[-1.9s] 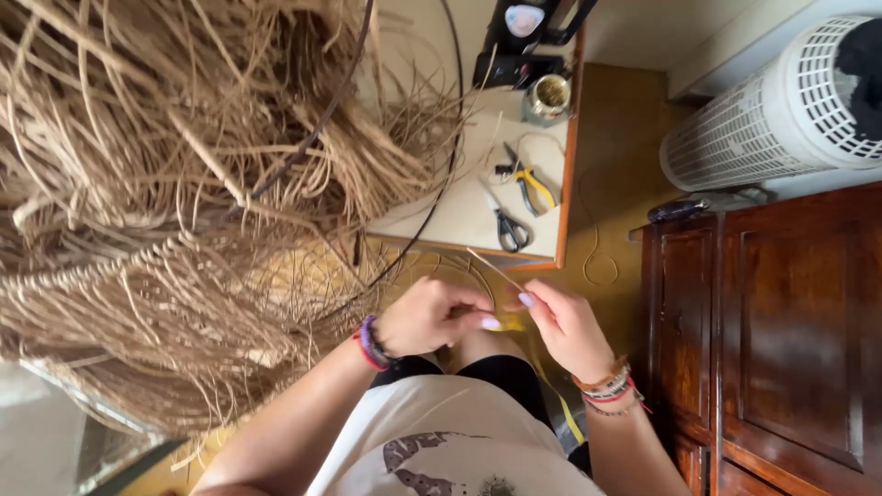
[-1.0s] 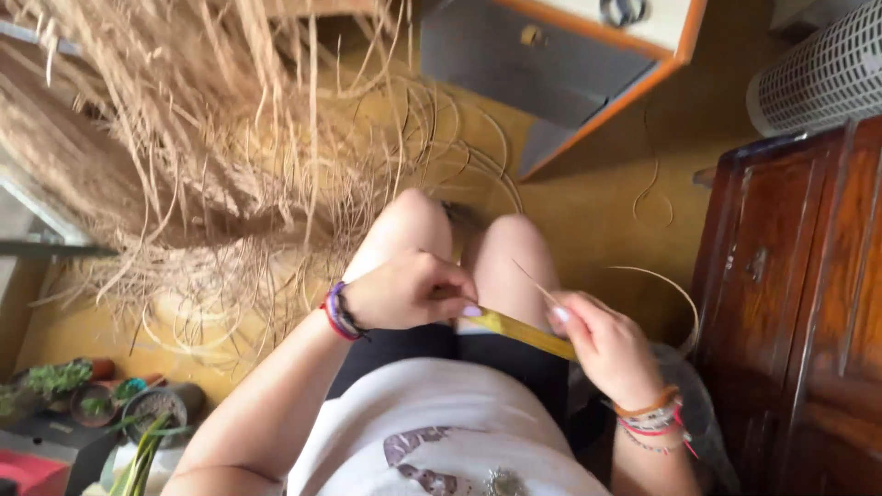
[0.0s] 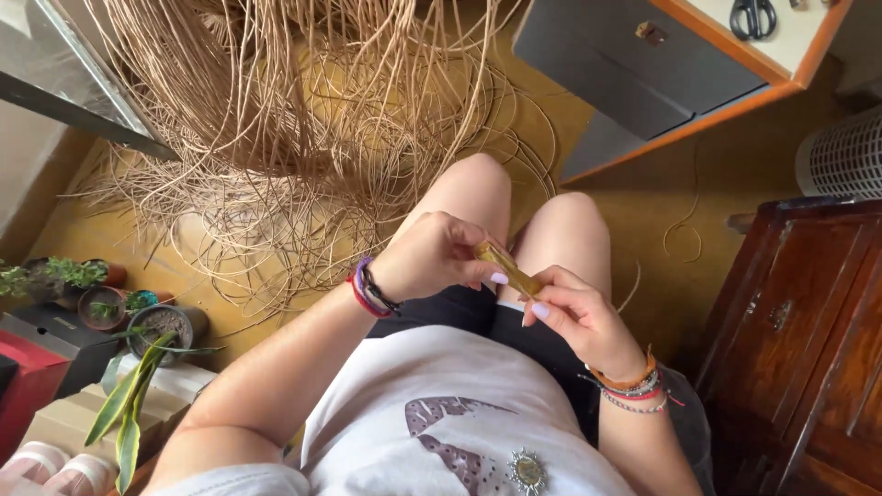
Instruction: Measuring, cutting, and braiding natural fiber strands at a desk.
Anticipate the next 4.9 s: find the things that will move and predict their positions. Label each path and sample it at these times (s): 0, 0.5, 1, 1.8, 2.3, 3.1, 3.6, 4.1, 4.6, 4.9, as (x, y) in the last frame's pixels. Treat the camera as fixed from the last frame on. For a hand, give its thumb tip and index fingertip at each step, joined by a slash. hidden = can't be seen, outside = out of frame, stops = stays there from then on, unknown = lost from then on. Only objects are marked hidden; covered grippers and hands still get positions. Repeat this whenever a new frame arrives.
yellow measuring tape: (513, 273) (571, 230) (555, 256) (582, 295) (589, 277) (612, 298) (607, 304) (586, 323) (617, 275) (617, 275)
long tan fiber strand: (507, 260) (533, 229) (516, 263) (545, 306) (546, 290) (560, 309) (554, 308) (542, 325) (626, 311) (607, 264)
left hand: (503, 279)/(505, 265) (492, 189)/(484, 199) (430, 207)/(430, 98) (498, 273)/(494, 275) (453, 238)/(450, 237) (500, 281)/(491, 273) (478, 271)/(466, 270) (472, 293)/(460, 298) (627, 313)/(623, 321) (620, 240)/(625, 246)
right hand: (531, 306)/(527, 325) (596, 294)/(583, 267) (583, 305)/(576, 317) (600, 330)/(594, 342) (662, 355)/(645, 362) (654, 354)/(637, 358) (649, 355)/(634, 362) (625, 357)/(613, 357) (625, 311)/(614, 322) (611, 272)/(579, 283)

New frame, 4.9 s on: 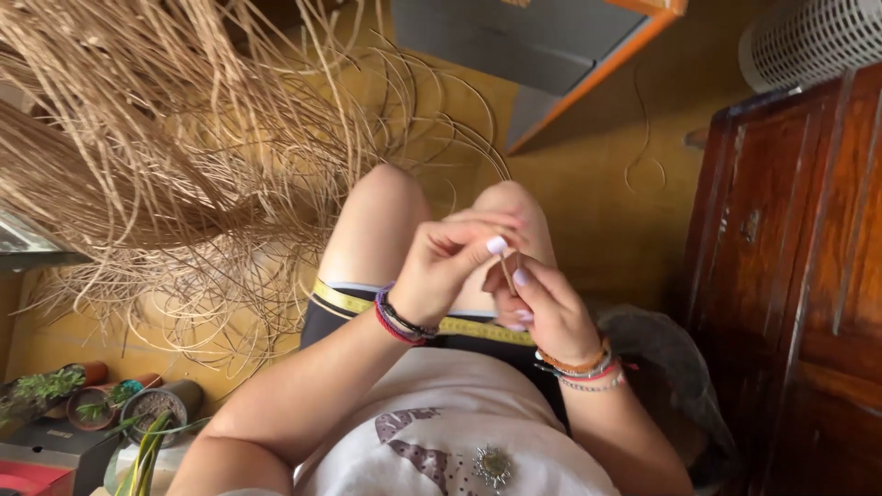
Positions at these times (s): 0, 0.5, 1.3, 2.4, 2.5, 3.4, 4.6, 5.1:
long tan fiber strand: (507, 267) (494, 245) (502, 272) (458, 228) (469, 258) (503, 234) (509, 264) (502, 273)
left hand: (508, 243)/(516, 247) (461, 229)/(461, 209) (509, 295)/(505, 236) (344, 228)/(341, 225) (425, 271)/(404, 186) (509, 247)/(512, 273) (472, 270)/(461, 273) (508, 303)/(515, 239)
right hand: (517, 271)/(490, 289) (542, 277)/(525, 278) (522, 273)/(517, 281) (581, 275)/(577, 277) (533, 277)/(533, 278) (534, 242)/(529, 242) (557, 280)/(549, 280) (511, 278)/(508, 282)

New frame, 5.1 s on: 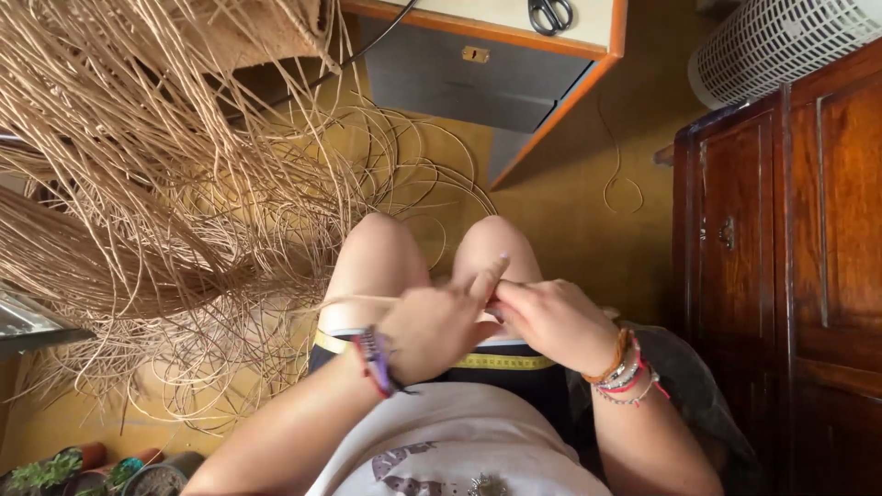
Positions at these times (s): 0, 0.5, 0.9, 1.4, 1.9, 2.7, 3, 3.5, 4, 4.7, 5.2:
yellow measuring tape: (475, 361) (475, 361) (475, 361) (475, 361) (443, 364) (486, 307) (502, 339) (494, 327) (479, 313) (472, 312) (454, 284)
long tan fiber strand: (491, 302) (475, 295) (504, 281) (465, 254) (405, 274) (481, 219) (434, 259) (466, 250) (450, 249) (412, 263) (441, 270)
left hand: (499, 329)/(498, 268) (421, 274)/(437, 239) (451, 288)/(453, 285) (411, 285)/(414, 222) (388, 337)/(386, 321) (387, 327)/(400, 334) (457, 346)/(460, 341) (425, 332)/(424, 334) (428, 309)/(428, 302) (481, 296)/(482, 301) (366, 245)/(372, 260)
right hand: (500, 305)/(497, 310) (515, 302)/(512, 303) (555, 283)/(547, 287) (519, 274)/(519, 280) (474, 298)/(469, 305) (574, 276)/(570, 276) (537, 296)/(527, 296) (555, 293)/(542, 297) (527, 294)/(519, 298) (486, 291)/(464, 277) (563, 307)/(547, 306)

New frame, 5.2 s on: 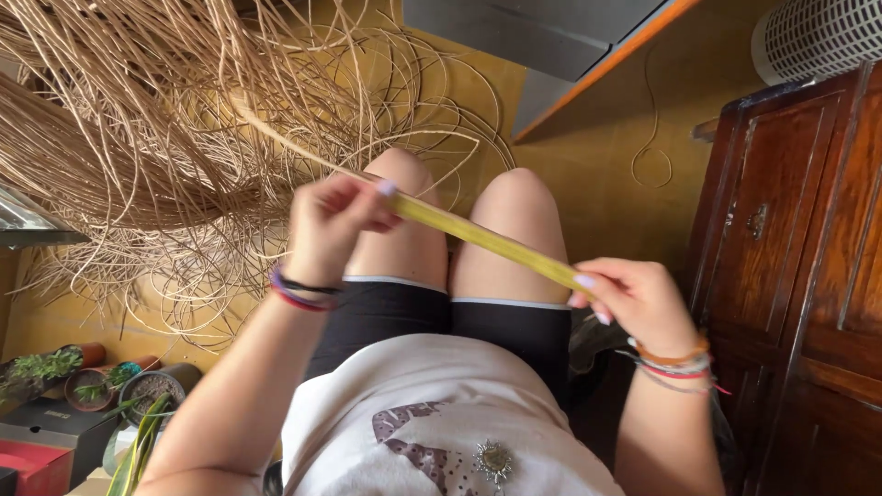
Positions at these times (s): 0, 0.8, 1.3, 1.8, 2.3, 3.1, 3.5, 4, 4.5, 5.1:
yellow measuring tape: (482, 238) (493, 275) (394, 269) (487, 274) (446, 261) (432, 254) (422, 203) stops
long tan fiber strand: (462, 222) (494, 267) (521, 294) (484, 267) (548, 298) (522, 293) (499, 291) (513, 235) (566, 107) (549, 72)
left hand: (386, 184)/(390, 201) (431, 258)/(428, 252) (521, 298)/(512, 287) (393, 251)/(387, 251) (545, 305)/(542, 290) (514, 291)/(506, 290) (492, 289)/(478, 296) (513, 241)/(504, 241) (538, 105)/(540, 110) (511, 71)/(517, 76)
right hand: (585, 277)/(568, 274) (568, 289)/(551, 291) (529, 301)/(520, 309) (596, 299)/(581, 300) (558, 303)/(550, 315) (541, 302)/(527, 309) (507, 305)/(491, 301) (539, 232)/(515, 225) (626, 6)/outside (612, 6)/outside

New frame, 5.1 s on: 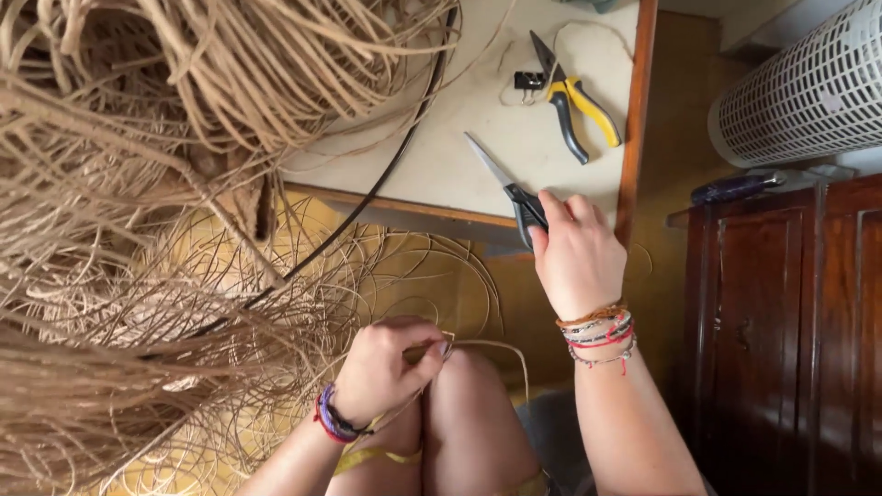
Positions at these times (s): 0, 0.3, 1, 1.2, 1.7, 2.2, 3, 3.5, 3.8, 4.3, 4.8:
long tan fiber strand: (475, 342) (468, 368) outside outside outside outside outside outside outside outside (447, 493)
black-handled scissors: (515, 194) (525, 266) outside outside outside outside outside stops
left hand: (435, 348)/(443, 346) (432, 377)/(441, 369) outside outside outside outside outside outside outside outside outside
right hand: (538, 232)/(545, 193) (546, 300)/(542, 260) outside outside outside outside outside outside outside outside outside

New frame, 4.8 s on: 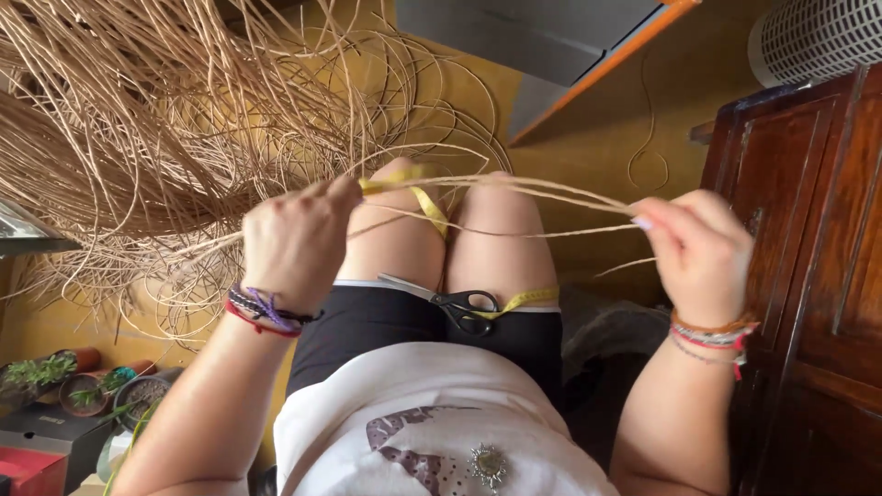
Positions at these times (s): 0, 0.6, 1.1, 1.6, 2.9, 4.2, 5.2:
long tan fiber strand: (503, 185) (520, 210) (522, 212) (540, 258) (544, 265) (518, 244) (506, 211)
left hand: (353, 198)/(343, 209) (372, 199)/(357, 199) (429, 223)/(423, 236) (516, 270)/(522, 257) (511, 286)/(506, 273) (498, 267)/(493, 250) (371, 214)/(370, 219)
right hand: (646, 209)/(637, 206) (680, 235)/(674, 233) (618, 224)/(615, 220) (544, 255)/(539, 260) (565, 265)/(563, 263) (527, 244)/(535, 252) (625, 244)/(623, 244)

